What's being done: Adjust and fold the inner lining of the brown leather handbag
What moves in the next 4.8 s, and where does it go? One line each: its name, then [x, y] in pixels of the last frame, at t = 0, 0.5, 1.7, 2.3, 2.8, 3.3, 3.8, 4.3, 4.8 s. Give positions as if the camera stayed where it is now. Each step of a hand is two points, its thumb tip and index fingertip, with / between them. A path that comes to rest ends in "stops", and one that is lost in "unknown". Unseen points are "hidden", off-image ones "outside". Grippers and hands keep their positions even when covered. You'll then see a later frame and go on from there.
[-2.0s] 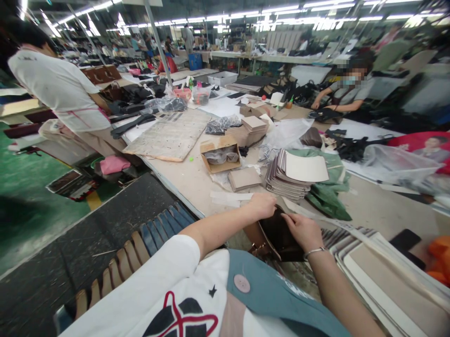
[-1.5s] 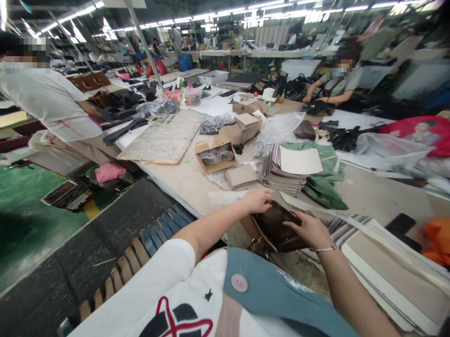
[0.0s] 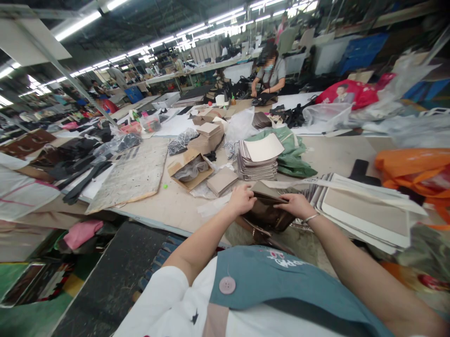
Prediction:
left hand: [256, 199]/[253, 201] [254, 192]/[251, 195] [255, 189]/[251, 192] [255, 191]/[252, 192] [254, 189]/[251, 191] [257, 198]/[252, 183] [236, 202]/[232, 180] [250, 192]/[250, 186] [251, 192]/[248, 193]
right hand: [275, 205]/[276, 201] [279, 201]/[276, 201] [279, 198]/[278, 198] [271, 195]/[274, 199] [265, 197]/[269, 199] [264, 192]/[268, 196] [269, 193]/[275, 199] [272, 198]/[278, 204] [274, 198]/[278, 203]

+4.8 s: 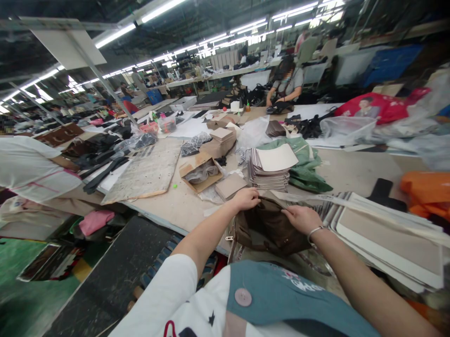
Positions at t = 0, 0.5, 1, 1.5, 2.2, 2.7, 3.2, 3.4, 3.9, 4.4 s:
left hand: [260, 202]/[257, 203] [263, 197]/[259, 198] [264, 196]/[260, 196] [264, 197]/[261, 197] [262, 197]/[261, 198] [263, 196]/[259, 196] stops
right hand: [283, 210]/[287, 216] [284, 208]/[290, 216] [280, 208]/[284, 202] [279, 203]/[283, 206] [273, 199]/[275, 199] [273, 197]/[277, 201] [268, 196]/[267, 196] stops

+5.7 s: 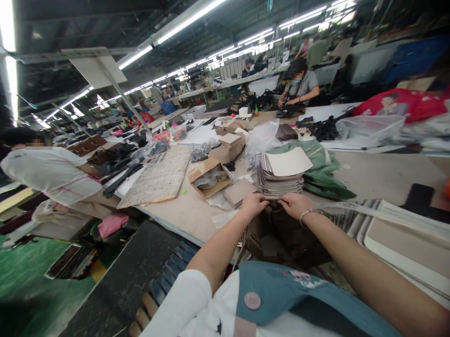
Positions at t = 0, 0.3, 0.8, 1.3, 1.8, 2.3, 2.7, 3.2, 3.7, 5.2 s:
brown leather handbag: [281, 238] [281, 236] [280, 236] [280, 236] [279, 236] [277, 235] [277, 236] [241, 191] [272, 210] [283, 247]
right hand: [279, 201]/[279, 202] [279, 200]/[280, 202] [278, 200]/[280, 202] [278, 199]/[281, 203] [280, 200]/[282, 202] [279, 200]/[280, 203] [280, 198]/[276, 201] [294, 210]/[288, 200] [302, 234]/[305, 209] [277, 235]/[269, 224]

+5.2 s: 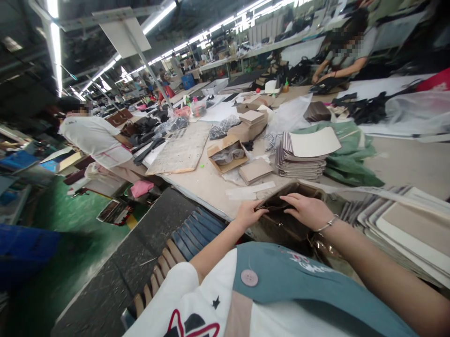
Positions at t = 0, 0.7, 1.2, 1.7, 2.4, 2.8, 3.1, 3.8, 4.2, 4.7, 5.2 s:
brown leather handbag: [290, 217] [284, 214] [284, 211] [282, 210] [285, 206] [288, 206] stops
left hand: [267, 210]/[268, 202] [262, 203]/[263, 201] [259, 200]/[260, 203] [260, 200]/[263, 192] [263, 197]/[262, 200] [266, 203]/[262, 200] [272, 190]/[269, 190] [272, 188]/[267, 192] [279, 194]/[271, 180] [280, 180]/[276, 184] [283, 180]/[279, 181]
right hand: [286, 207]/[280, 198] [279, 190]/[282, 191] [276, 187]/[280, 189] [275, 185]/[279, 187] [275, 183]/[276, 176] [275, 183]/[278, 184] [276, 183]/[279, 183] [286, 177]/[287, 175] [285, 176]/[289, 176] [286, 177]/[289, 177] [290, 176]/[291, 176]

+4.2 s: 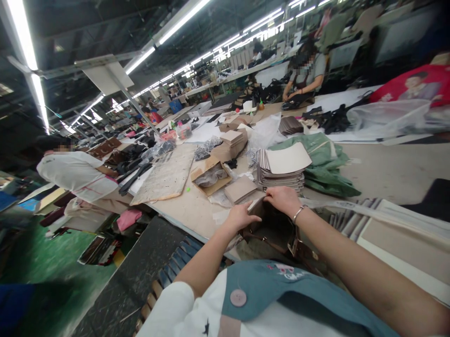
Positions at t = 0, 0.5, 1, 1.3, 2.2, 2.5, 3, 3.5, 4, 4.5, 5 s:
left hand: [261, 218]/[253, 202] [261, 202]/[259, 205] [263, 202]/[262, 203] [267, 203]/[268, 196] [270, 198]/[269, 199] [269, 196]/[267, 199] [252, 189]/[251, 194] unknown
right hand: [265, 197]/[269, 197] [266, 199]/[270, 197] [269, 197]/[271, 196] [271, 196]/[272, 197] [283, 235]/[304, 215] [280, 243]/[302, 221] [295, 229]/[297, 218] [287, 209]/[282, 204] [286, 216]/[280, 211] [288, 215]/[281, 208] [285, 216]/[283, 209]

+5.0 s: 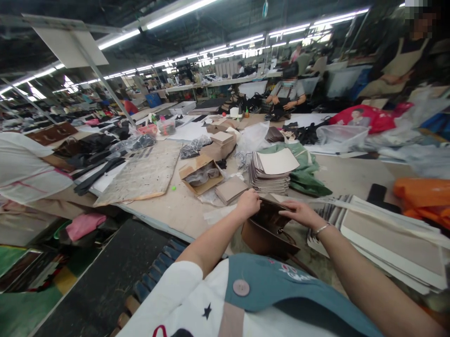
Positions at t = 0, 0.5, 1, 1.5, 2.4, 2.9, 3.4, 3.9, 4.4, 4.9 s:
brown leather handbag: [270, 228] [271, 227] [269, 226] [270, 225] [268, 224] [277, 231] [273, 228] [251, 215] [261, 224] [267, 226]
left hand: [261, 201]/[259, 202] [262, 198]/[259, 200] [262, 197]/[258, 199] [261, 197]/[259, 198] [250, 208]/[256, 205] [266, 213]/[265, 213] [258, 221]/[261, 212] [246, 210]/[243, 200] [257, 203]/[256, 204] [267, 202]/[264, 203]
right hand: [280, 211]/[277, 206] [281, 206]/[279, 205] [276, 202]/[275, 203] [272, 202]/[275, 206] [277, 206]/[283, 211] [285, 216]/[291, 222] [279, 211]/[285, 217] [258, 203]/[263, 209] [273, 215]/[280, 222] [280, 217]/[287, 226]

